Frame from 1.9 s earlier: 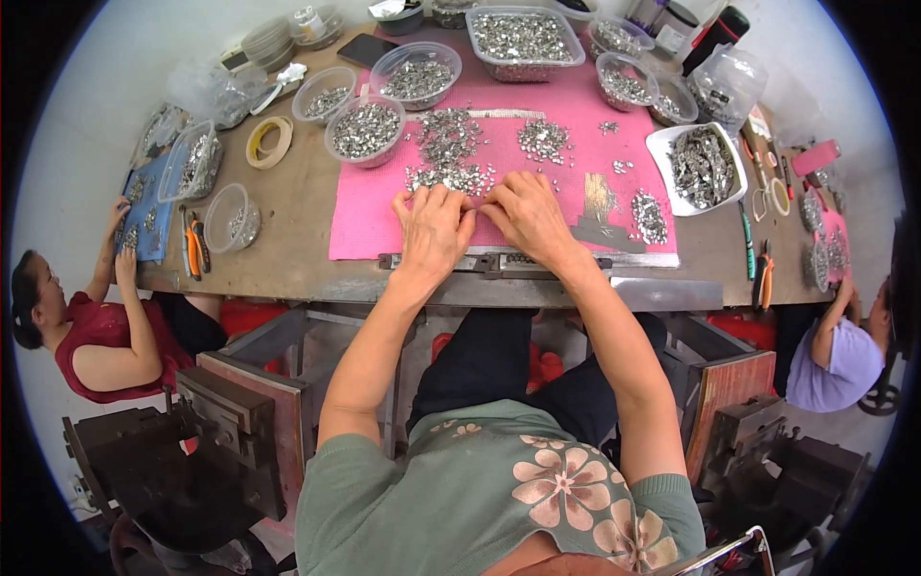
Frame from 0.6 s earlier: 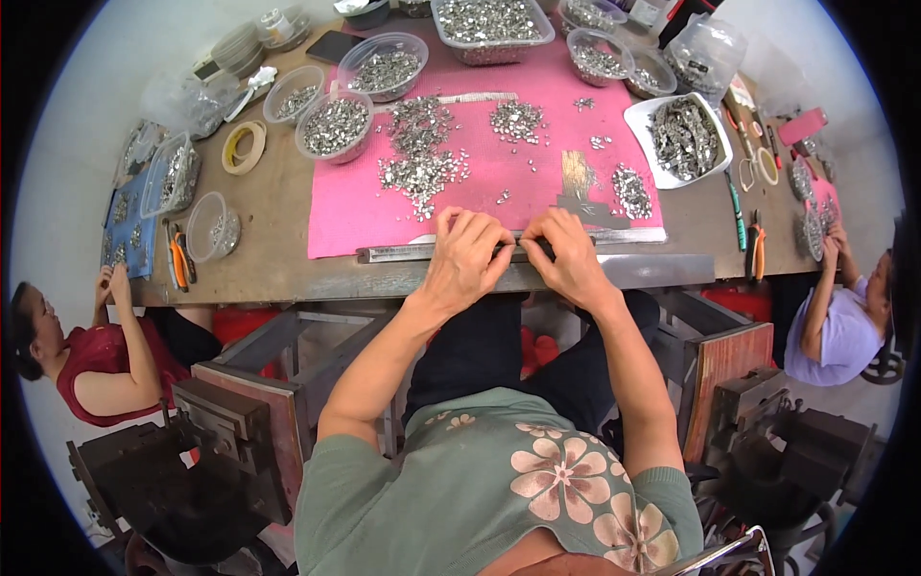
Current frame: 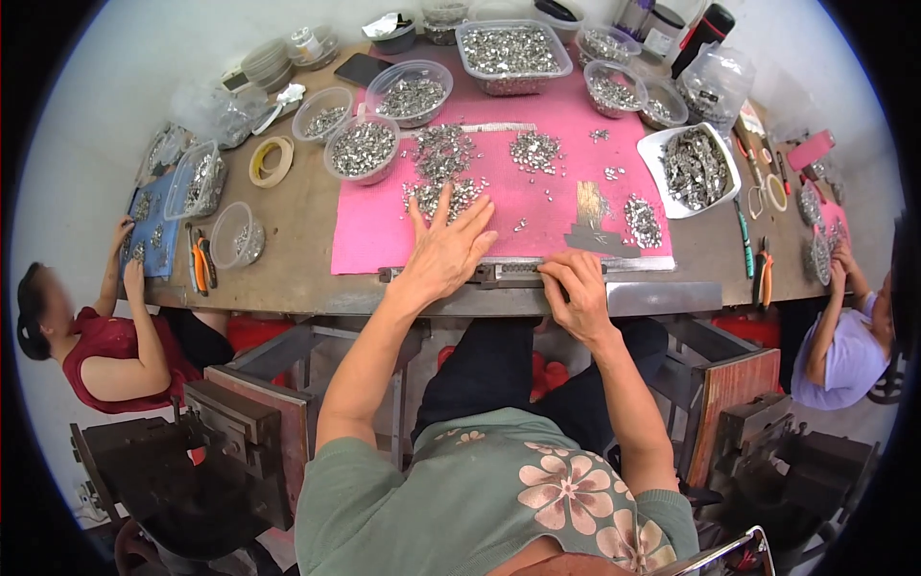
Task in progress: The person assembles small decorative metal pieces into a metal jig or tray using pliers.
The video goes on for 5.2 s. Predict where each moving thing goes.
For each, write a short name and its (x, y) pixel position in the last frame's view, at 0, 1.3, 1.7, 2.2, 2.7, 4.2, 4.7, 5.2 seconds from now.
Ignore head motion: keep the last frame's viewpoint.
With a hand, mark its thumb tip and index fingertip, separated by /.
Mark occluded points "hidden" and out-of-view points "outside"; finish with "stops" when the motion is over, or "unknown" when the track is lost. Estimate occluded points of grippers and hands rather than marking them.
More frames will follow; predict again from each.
long slotted metal jig: (501, 272) (501, 272) (501, 272) (501, 272) (501, 272) (501, 272) (515, 283) (517, 284)
left hand: (489, 238)/(485, 207) (466, 228)/(465, 221) (521, 266)/(520, 259) (531, 274)/(532, 268) (533, 273)/(534, 265) (488, 245)/(482, 235) (493, 292)/(480, 273) (490, 296)/(480, 281)
right hand: (545, 276)/(546, 267) (495, 222)/(498, 219) (541, 250)/(546, 245) (552, 276)/(552, 269) (526, 221)/(527, 215) (568, 272)/(569, 262) (580, 291)/(593, 273) (580, 296)/(593, 280)

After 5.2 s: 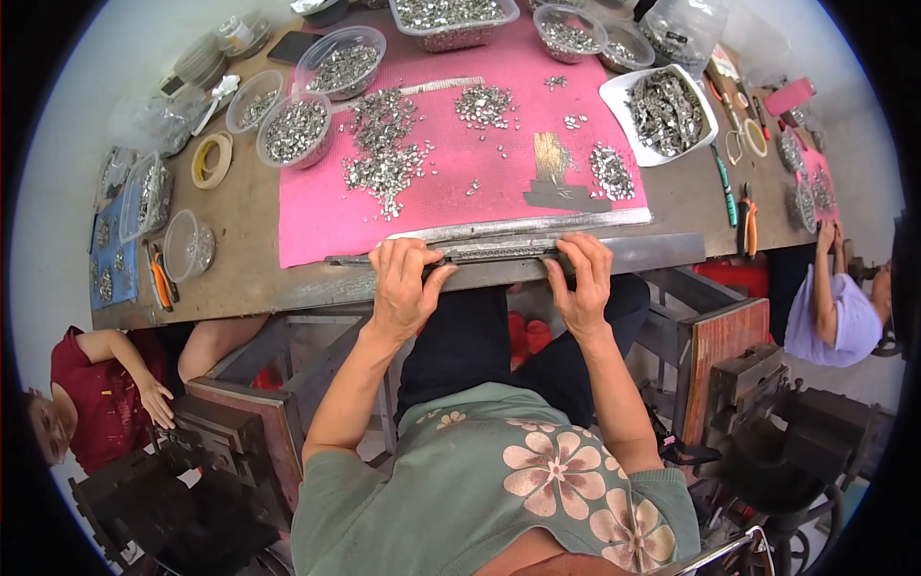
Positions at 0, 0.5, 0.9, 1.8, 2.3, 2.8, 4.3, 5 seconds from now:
left hand: (451, 268)/(436, 254) (450, 256)/(434, 236) (449, 223)/(451, 214) (445, 205)/(451, 199) (463, 218)/(466, 182) (472, 238)/(465, 191) (461, 159)/(460, 151) (477, 157)/(473, 152)
right hand: (549, 258)/(560, 240) (544, 244)/(555, 224) (534, 246)/(551, 222) unknown

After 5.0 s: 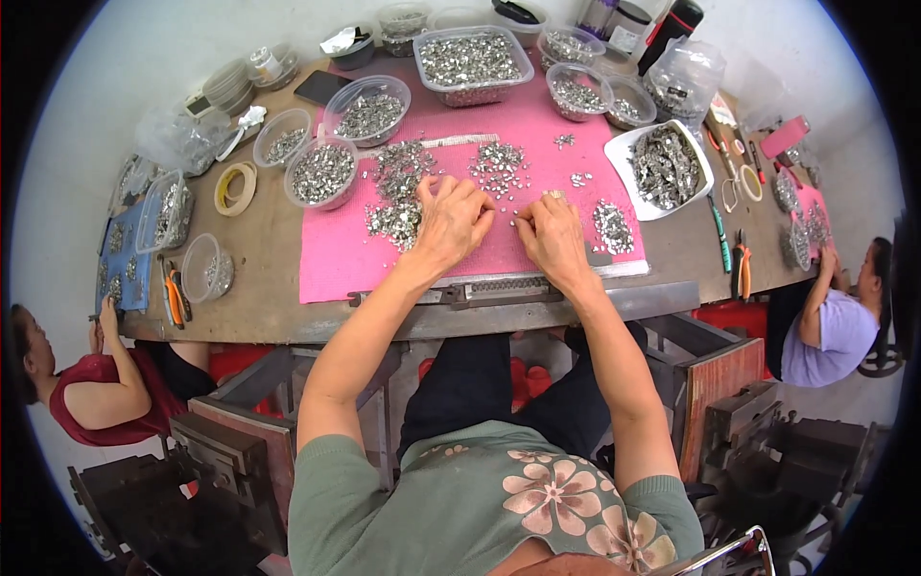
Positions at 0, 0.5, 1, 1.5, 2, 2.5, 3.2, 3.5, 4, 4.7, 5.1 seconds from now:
left hand: (489, 211)/(486, 206) (496, 211)/(495, 206) (499, 212)/(497, 207) (476, 269)/(474, 263) (474, 293)/(472, 282) (472, 293)/(471, 283) (490, 284)/(478, 266) (473, 206)/(475, 196) (470, 191)/(468, 187) (482, 201)/(476, 197) (486, 258)/(484, 251)
right hand: (520, 223)/(526, 219) (516, 228)/(521, 224) (513, 227)/(519, 223) (514, 230)/(517, 226) (497, 286)/(499, 279) (498, 288)/(498, 280) (528, 255)/(526, 242) (523, 217)/(520, 207) (517, 212)/(525, 208) (523, 214)/(527, 211) (523, 259)/(527, 253)

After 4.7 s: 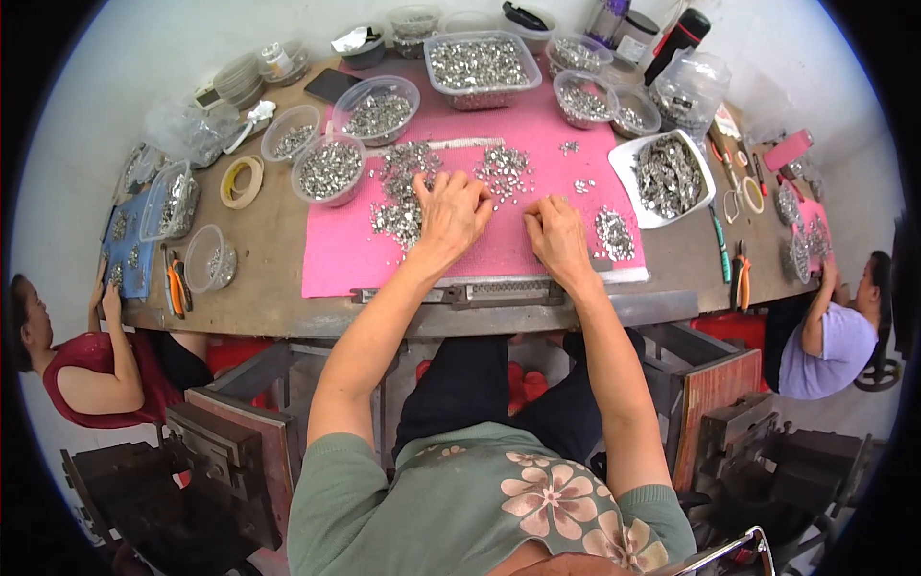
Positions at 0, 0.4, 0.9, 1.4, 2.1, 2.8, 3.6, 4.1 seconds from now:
left hand: (487, 203)/(481, 199) (488, 258)/(486, 252) (492, 289)/(494, 280) (505, 218)/(502, 182) (481, 229)/(478, 223) (490, 220)/(483, 214) (490, 226)/(484, 220) (496, 216)/(494, 209)
right hand: (526, 217)/(530, 214) (525, 261)/(529, 256) (514, 288)/(517, 280) (522, 219)/(519, 190) (537, 228)/(530, 218) (518, 225)/(517, 217) (518, 211)/(521, 207) (510, 210)/(514, 205)

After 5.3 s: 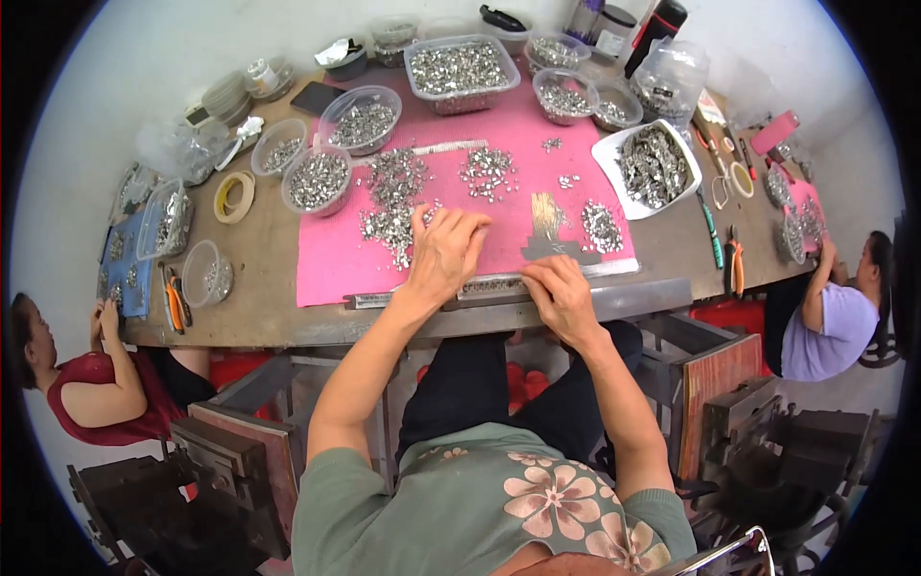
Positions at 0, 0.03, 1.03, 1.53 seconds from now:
left hand: (483, 234)/(485, 225) (482, 225)/(484, 216) (518, 280)/(515, 272) (517, 279)/(516, 271)

